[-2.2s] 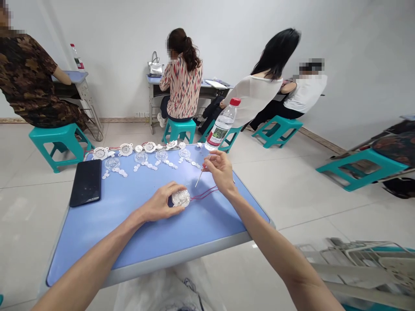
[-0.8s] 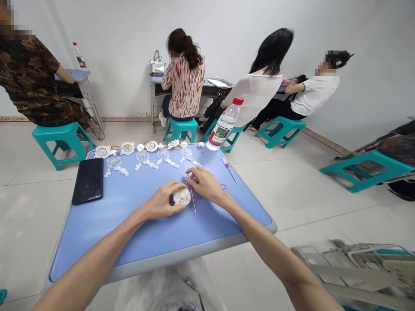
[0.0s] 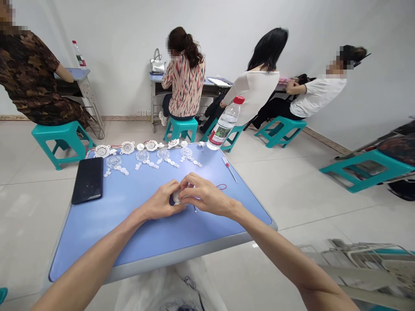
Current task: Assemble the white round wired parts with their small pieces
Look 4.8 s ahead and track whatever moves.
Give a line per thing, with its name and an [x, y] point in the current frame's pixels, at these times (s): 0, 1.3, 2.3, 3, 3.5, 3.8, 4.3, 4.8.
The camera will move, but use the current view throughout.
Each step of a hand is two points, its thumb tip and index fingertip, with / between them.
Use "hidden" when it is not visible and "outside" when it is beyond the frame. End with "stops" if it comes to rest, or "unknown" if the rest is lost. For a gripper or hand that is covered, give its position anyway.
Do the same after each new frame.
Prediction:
left hand: [186, 205]/[182, 202] [184, 204]/[180, 201] [185, 203]/[182, 201] [184, 204]/[189, 190] stops
right hand: [183, 198]/[180, 201] [181, 197]/[182, 202] [182, 195]/[181, 201] [193, 166]/[191, 167] [208, 152]/[203, 151] stops

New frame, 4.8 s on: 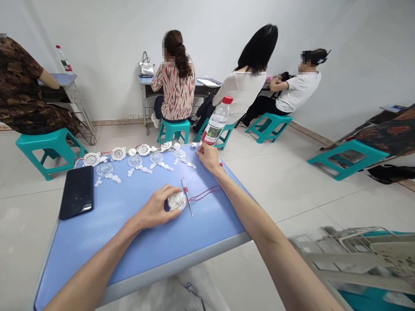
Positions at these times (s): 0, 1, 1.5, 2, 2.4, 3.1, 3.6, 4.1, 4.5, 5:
left hand: [180, 211]/[185, 194] [180, 211]/[185, 193] [181, 212]/[187, 189] [180, 216]/[186, 189] [177, 215]/[181, 178] [176, 209]/[178, 190] [174, 205]/[177, 190] [173, 210]/[180, 194] [169, 209]/[181, 185] [174, 208]/[180, 189]
right hand: [200, 153]/[198, 151] [187, 184]/[181, 172] [187, 177]/[175, 179] [178, 193]/[169, 194] [177, 200]/[167, 193] [180, 194]/[172, 192] [178, 192]/[172, 191] [179, 189]/[176, 193] [181, 191]/[174, 191] [180, 192]/[170, 189]

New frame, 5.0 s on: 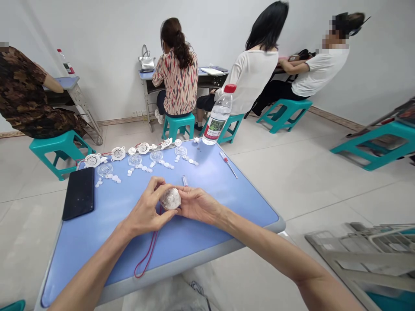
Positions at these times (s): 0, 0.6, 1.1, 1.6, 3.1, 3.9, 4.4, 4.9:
white round part with red cord: [171, 200] [171, 198] [171, 196] [171, 196] [173, 199] [177, 205] [178, 205] [177, 202]
clear round plastic cover: [171, 198] [170, 196] [170, 195] [170, 194] [167, 190] [169, 193] [167, 190] [169, 187]
left hand: [172, 209]/[177, 189] [169, 207]/[176, 187] [170, 207]/[176, 186] [170, 204]/[177, 183] [168, 201]/[169, 181] [171, 202]/[176, 182] [173, 200]/[171, 174] [163, 195]/[164, 187]
right hand: [177, 193]/[167, 190] [175, 189]/[166, 188] [175, 190]/[168, 188] [176, 189]/[167, 183] [176, 181]/[165, 185] [174, 186]/[167, 192] stops

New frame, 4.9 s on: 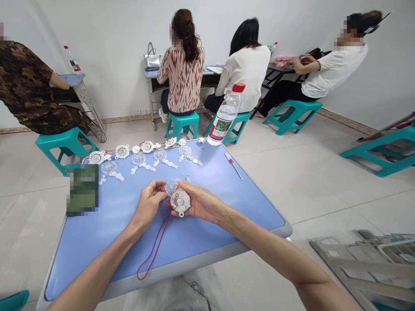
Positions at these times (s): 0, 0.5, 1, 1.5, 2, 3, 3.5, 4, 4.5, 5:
white round part with red cord: [180, 201] [181, 199] [179, 198] [178, 198] [175, 198] [171, 196] [173, 196] [173, 197] [173, 198] [173, 201]
clear round plastic cover: [173, 187] [175, 183] [175, 184] [175, 182] [177, 182] [204, 150] stops
left hand: [167, 194]/[167, 186] [175, 192]/[171, 192] [175, 191]/[172, 195] [176, 192]/[173, 195] [175, 191]/[168, 196] [170, 189]/[165, 194] [172, 191]/[167, 195] [172, 191]/[167, 195] [171, 192]/[167, 197] [173, 194]/[168, 198]
right hand: [177, 183]/[172, 188] [180, 180]/[174, 186] [180, 180]/[173, 186] [180, 179]/[171, 186] [184, 179]/[176, 185] [205, 149]/[207, 147] [203, 144]/[205, 145] unknown

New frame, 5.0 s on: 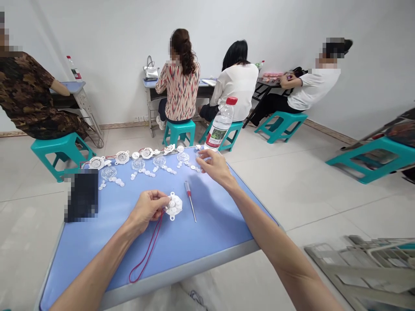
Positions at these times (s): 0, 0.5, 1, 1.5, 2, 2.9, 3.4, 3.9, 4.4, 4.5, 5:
left hand: [174, 199]/[168, 203] [176, 200]/[169, 203] [177, 201]/[171, 203] [174, 193]/[170, 202] [184, 217]/[175, 198] [181, 214]/[171, 195] stops
right hand: [197, 159]/[197, 155] [173, 192]/[169, 191] [172, 197]/[173, 202] [172, 196]/[175, 200] [174, 194]/[176, 196] [174, 200]/[177, 198] [174, 200]/[177, 198] [172, 202]/[174, 202] [175, 204]/[171, 202] [174, 207]/[169, 205] [173, 207]/[170, 210]

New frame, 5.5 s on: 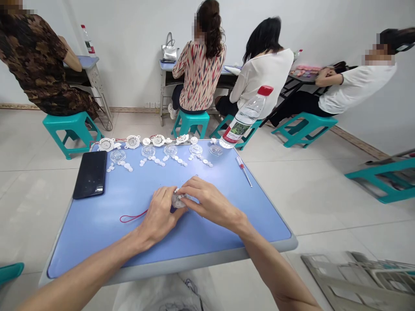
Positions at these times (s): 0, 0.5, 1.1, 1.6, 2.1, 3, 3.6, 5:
small white plastic gear: hidden hidden [185, 196] [188, 194] [192, 189] [202, 178] [196, 174] [220, 161]
left hand: [185, 205]/[183, 195] [185, 209]/[182, 194] [184, 210]/[182, 192] [184, 210]/[182, 193] [184, 209]/[182, 192] [182, 206]/[180, 189] [182, 206]/[180, 188] [181, 201]/[178, 185]
right hand: [182, 198]/[176, 198] [186, 196]/[177, 195] [188, 198]/[182, 196] [190, 194]/[184, 195] [193, 188]/[188, 190] [204, 178]/[199, 175] [199, 175]/[193, 176] [225, 162]/[221, 158]

